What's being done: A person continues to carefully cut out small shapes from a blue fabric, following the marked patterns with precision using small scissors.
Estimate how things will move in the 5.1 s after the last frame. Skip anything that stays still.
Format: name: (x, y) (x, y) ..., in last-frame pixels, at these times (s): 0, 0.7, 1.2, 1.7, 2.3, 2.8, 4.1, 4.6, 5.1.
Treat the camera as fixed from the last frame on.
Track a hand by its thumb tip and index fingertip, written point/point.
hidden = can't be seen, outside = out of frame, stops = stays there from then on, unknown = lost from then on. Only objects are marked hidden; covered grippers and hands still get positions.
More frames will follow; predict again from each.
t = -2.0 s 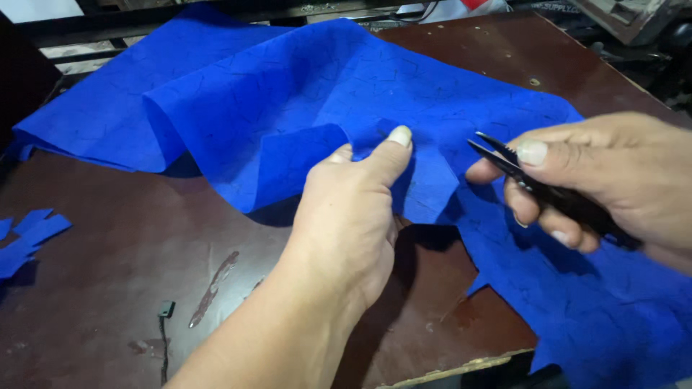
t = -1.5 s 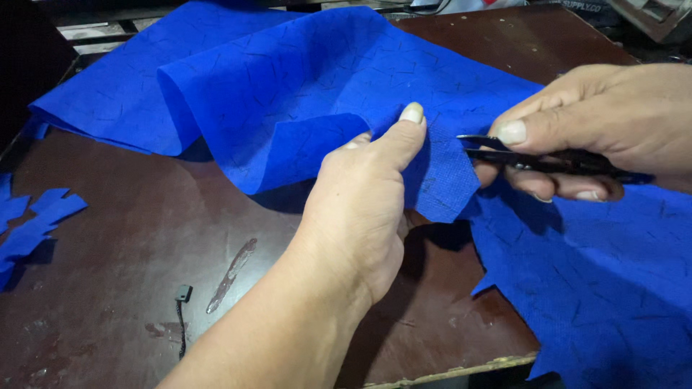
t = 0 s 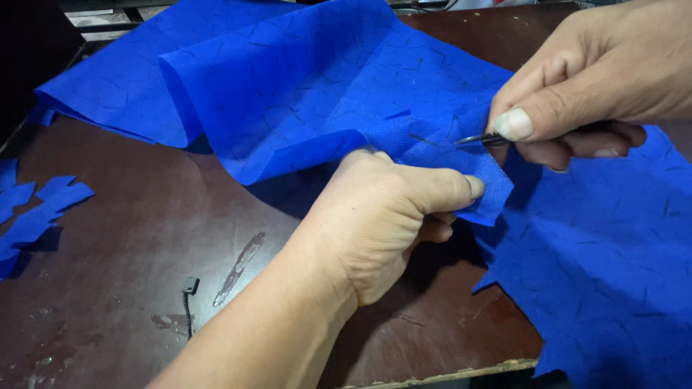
small black scissors: (530, 134) (528, 127) (529, 130) (523, 134) (518, 133) (500, 137) (494, 136) (498, 138) (488, 145)
large blue fabric sheet: (395, 86) (385, 86) (382, 82) (376, 88) stops
small blue fabric piece: (467, 178) (465, 185) (443, 178) (441, 180) (442, 182) (440, 182) (434, 182) (434, 183) (442, 195)
left hand: (483, 187)/(473, 178) (466, 169)/(458, 155) (443, 146)/(420, 165) (431, 157)/(403, 161) (433, 157)/(403, 145) (434, 159)/(406, 157) (408, 150)/(390, 153) (403, 147)/(384, 140) (420, 158)/(410, 163)
right hand: (500, 134)/(535, 173) (494, 122)/(500, 164) (488, 122)/(481, 161) (480, 123)/(476, 170) (477, 124)/(471, 170) (461, 131)/(523, 168) (448, 126)/(513, 171) (443, 128)/(510, 177) (440, 141)/(476, 185)

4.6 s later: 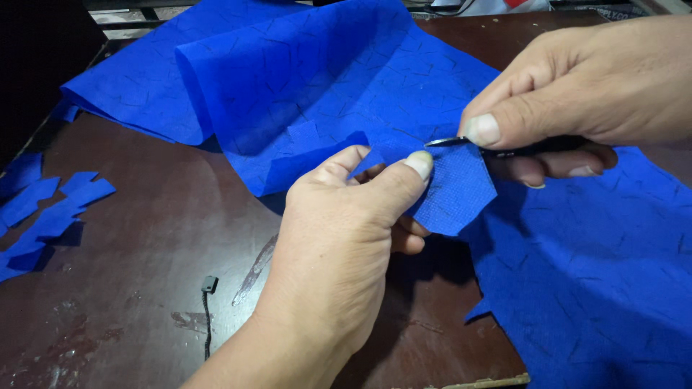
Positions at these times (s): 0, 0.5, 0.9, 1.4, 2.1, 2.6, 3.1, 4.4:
small black scissors: (519, 146) (508, 153) (501, 145) (550, 111) (673, 148) (579, 229) (578, 227) (560, 220)
large blue fabric sheet: (402, 92) (404, 95) (409, 96) (437, 91) (451, 87) (459, 92) (469, 93) (434, 97)
small blue fabric piece: (454, 189) (463, 202) (458, 196) (495, 142) (544, 114) (608, 89) (592, 87) (607, 108)
left hand: (426, 153)/(403, 145) (443, 164)/(430, 169) (444, 177)/(415, 158) (456, 124)/(446, 151) (483, 104)/(496, 120) (524, 100)/(518, 135) (537, 92)/(530, 133) (612, 95)/(570, 79)
right hand: (463, 134)/(530, 185) (459, 147)/(494, 192) (454, 135)/(518, 178) (497, 142)/(505, 138) (684, 70)/(594, 109) (573, 151)/(515, 186) (572, 158)/(525, 193) (535, 161)/(549, 216)

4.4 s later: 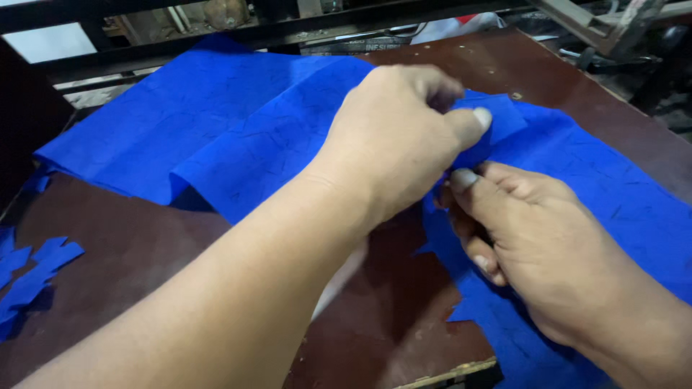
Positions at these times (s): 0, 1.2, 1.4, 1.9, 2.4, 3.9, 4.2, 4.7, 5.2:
small black scissors: (476, 221) (517, 222) (544, 222) (468, 157) (502, 195) (441, 202) stops
large blue fabric sheet: (341, 135) (371, 154) (374, 157) (348, 146) (343, 133) stops
small blue fabric piece: (489, 124) (395, 120) (381, 124) (370, 128) (359, 115) (379, 133) (380, 133) stops
left hand: (480, 116)/(463, 101) (388, 123)/(375, 124) (374, 133)/(357, 125) (371, 136)/(340, 143) (360, 125)/(330, 126) (371, 136)/(365, 151) (371, 135)/(366, 149) (372, 136)/(369, 147) (378, 140)/(374, 149)
right hand: (449, 174)/(466, 220) (486, 174)/(460, 214) (517, 179)/(485, 212) (460, 99)/(421, 122) (487, 143)/(455, 159) (414, 161)/(399, 189) stops

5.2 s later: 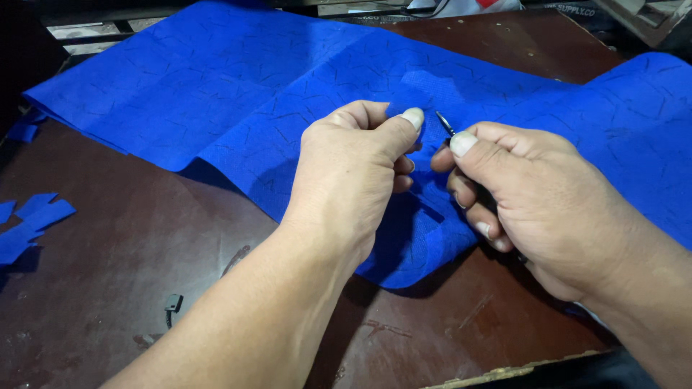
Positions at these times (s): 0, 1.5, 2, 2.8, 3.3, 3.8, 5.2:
small blue fabric piece: (427, 104) (405, 101) (417, 101) (423, 109) (424, 110) (423, 111) (422, 115)
left hand: (418, 113)/(411, 123) (409, 112)/(387, 116) (412, 112)/(401, 117) (409, 115)/(403, 112) (410, 116)/(401, 110) (416, 124)/(404, 115) (411, 115)/(413, 96)
right hand: (457, 140)/(437, 169) (467, 134)/(436, 160) (475, 141)/(437, 153) (451, 143)/(426, 174) (452, 144)/(430, 173) (449, 146)/(432, 175) (448, 147)/(425, 180)

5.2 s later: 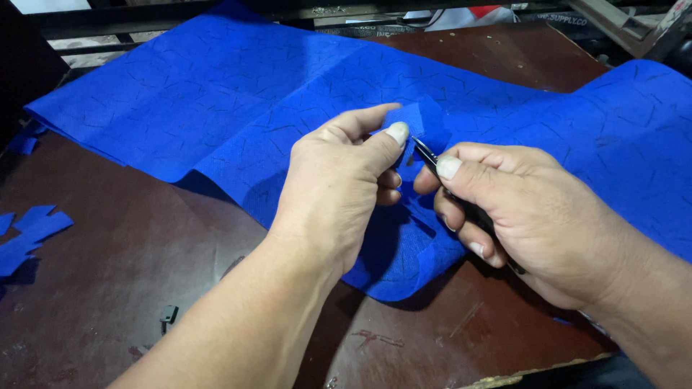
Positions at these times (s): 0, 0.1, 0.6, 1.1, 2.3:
left hand: (403, 127)/(405, 108) (405, 124)/(392, 126) (409, 127)/(403, 130) (400, 122)/(391, 126) (407, 130)/(391, 132)
right hand: (439, 158)/(418, 191) (441, 159)/(416, 191) (437, 161)/(419, 194) (444, 154)/(420, 184) (447, 157)/(437, 198)

